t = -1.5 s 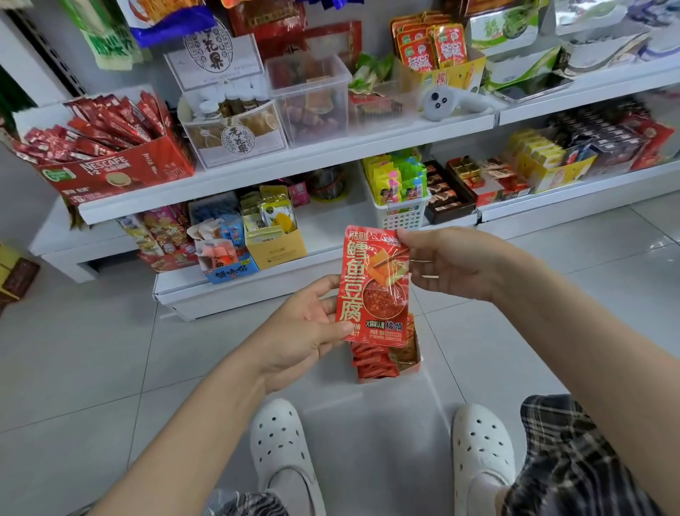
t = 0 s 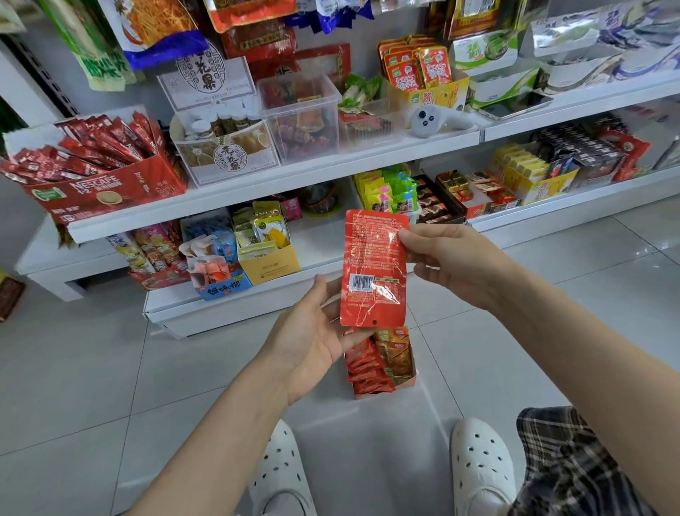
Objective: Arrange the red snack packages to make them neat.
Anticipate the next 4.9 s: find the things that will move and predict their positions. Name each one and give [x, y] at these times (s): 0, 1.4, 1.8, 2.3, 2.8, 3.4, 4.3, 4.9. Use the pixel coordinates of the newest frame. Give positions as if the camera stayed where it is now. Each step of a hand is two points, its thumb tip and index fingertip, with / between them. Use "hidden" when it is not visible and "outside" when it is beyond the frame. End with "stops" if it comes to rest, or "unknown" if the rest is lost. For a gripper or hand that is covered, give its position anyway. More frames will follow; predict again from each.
red snack packet: [375, 268] [382, 277] [397, 294] [354, 326] [354, 342] hidden hidden hidden
red snack packet: hidden hidden hidden hidden hidden [351, 330] [351, 321] [382, 290]
left hand: [327, 275]/[360, 281] [358, 299]/[363, 294] [344, 353]/[345, 346] [370, 365]/[364, 345] [351, 361]/[352, 338] [363, 368]/[358, 344] [368, 366]/[359, 341] [356, 308]/[352, 303]
right hand: [400, 232]/[389, 238] [399, 235]/[392, 239] [413, 280]/[407, 285] [369, 320]/[366, 327] [361, 343]/[356, 348] [360, 325]/[356, 321] [358, 309]/[357, 309] [391, 255]/[392, 256]

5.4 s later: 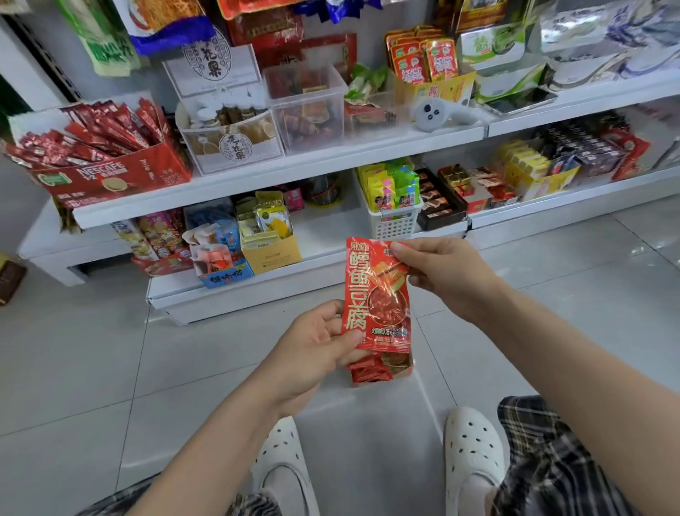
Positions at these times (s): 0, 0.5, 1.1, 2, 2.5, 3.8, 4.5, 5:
red snack packet: [377, 295] [373, 294] [364, 273] [365, 270] [362, 283] [350, 314] [350, 328] hidden
row of red snack packets: [370, 367] [370, 367] [370, 367] [370, 367] [370, 367] [363, 349] stops
left hand: [361, 335]/[368, 312] [352, 338]/[363, 309] [349, 294]/[348, 288] [353, 281]/[368, 271] [338, 286]/[333, 278] [360, 359]/[355, 339] [340, 341]/[339, 328] [363, 353]/[360, 327]
right hand: [391, 245]/[386, 252] [392, 239]/[386, 252] [391, 220]/[366, 240] [383, 235]/[366, 227] [379, 254]/[379, 251] [364, 305]/[358, 304] [362, 331]/[353, 331] [352, 311]/[345, 311]

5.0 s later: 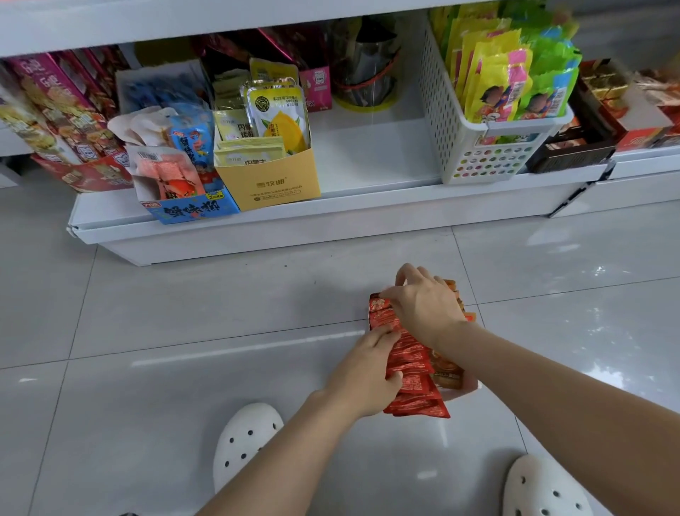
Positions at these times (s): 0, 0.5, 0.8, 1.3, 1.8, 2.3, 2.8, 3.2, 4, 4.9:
red snack packet: [382, 303] [390, 289] [474, 266] outside outside hidden outside hidden [603, 284] [388, 307]
left hand: [403, 365]/[401, 319] [399, 368]/[393, 319] [406, 386]/[400, 343] unknown
right hand: [392, 291]/[379, 287] [402, 267]/[403, 267] [495, 216]/[498, 216] outside unknown

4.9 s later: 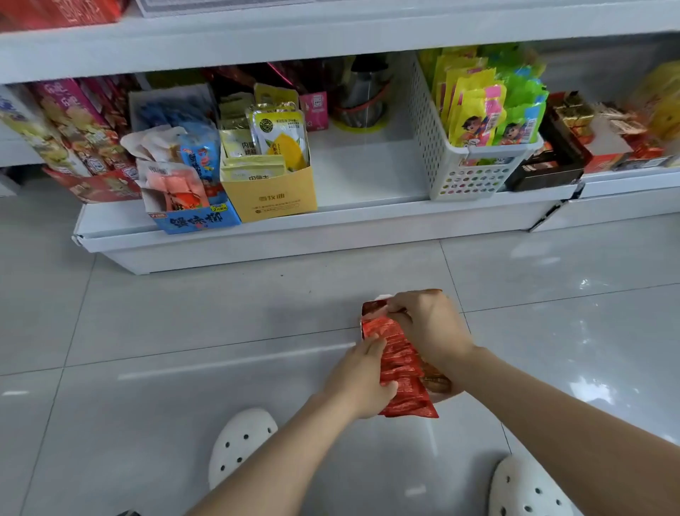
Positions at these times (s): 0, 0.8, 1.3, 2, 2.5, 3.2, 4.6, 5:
red snack packet: [380, 313] [381, 327] hidden hidden hidden hidden hidden hidden
red snack packet: hidden hidden [376, 312] [448, 276] [591, 390] outside [609, 356] [507, 307]
row of red snack packets: [399, 364] [394, 369] [397, 364] [399, 366] outside stops
left hand: [396, 374]/[382, 327] [372, 358]/[381, 321] [389, 364]/[388, 322] [389, 376]/[389, 346] [528, 419]/[531, 386] outside/[627, 427] [545, 377]/[511, 342] [344, 386]/[332, 345]
right hand: [397, 310]/[390, 315] [394, 336]/[380, 340] [388, 301]/[385, 297] [469, 240]/[475, 240] [666, 258]/[655, 254] outside outside/[652, 218] [546, 285]/[516, 279]

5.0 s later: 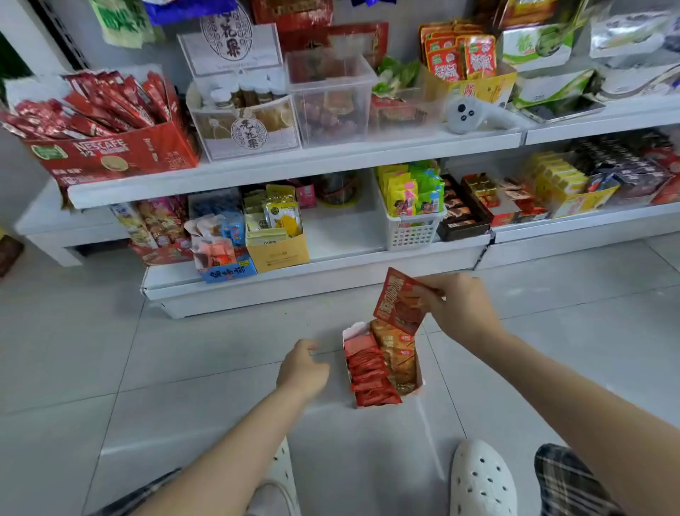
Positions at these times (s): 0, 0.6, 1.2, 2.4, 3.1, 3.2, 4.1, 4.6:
red snack packet: [403, 301] [352, 330] [351, 334] hidden hidden hidden hidden hidden
row of red snack packets: [369, 369] [356, 353] [353, 348] [356, 324] [356, 321] [356, 320] stops
left hand: [325, 362]/[318, 341] [371, 405]/[350, 356] [365, 376]/[341, 333] [352, 361]/[343, 318] [355, 337]/[344, 327] [359, 338]/[343, 327] [348, 356]/[346, 347] [346, 357]/[344, 344]
right hand: [418, 287]/[407, 287] [369, 324]/[357, 322] [364, 335]/[348, 333] [370, 352]/[372, 358] [366, 342]/[370, 340] [362, 340]/[369, 337] [369, 357]/[370, 359] [361, 372]/[365, 370]

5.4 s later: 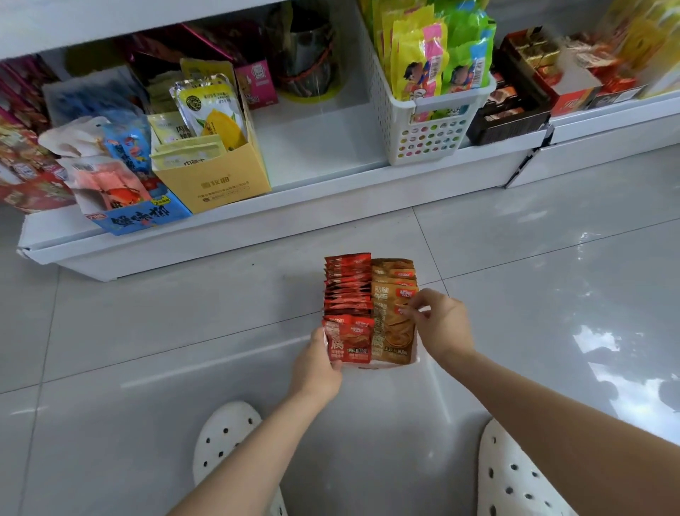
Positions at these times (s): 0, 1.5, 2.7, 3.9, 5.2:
orange snack packet: [394, 321] hidden hidden [401, 352] [393, 356]
orange snack packet: hidden hidden hidden [401, 310] [412, 276]
right hand: [405, 308]/[409, 310] outside unknown

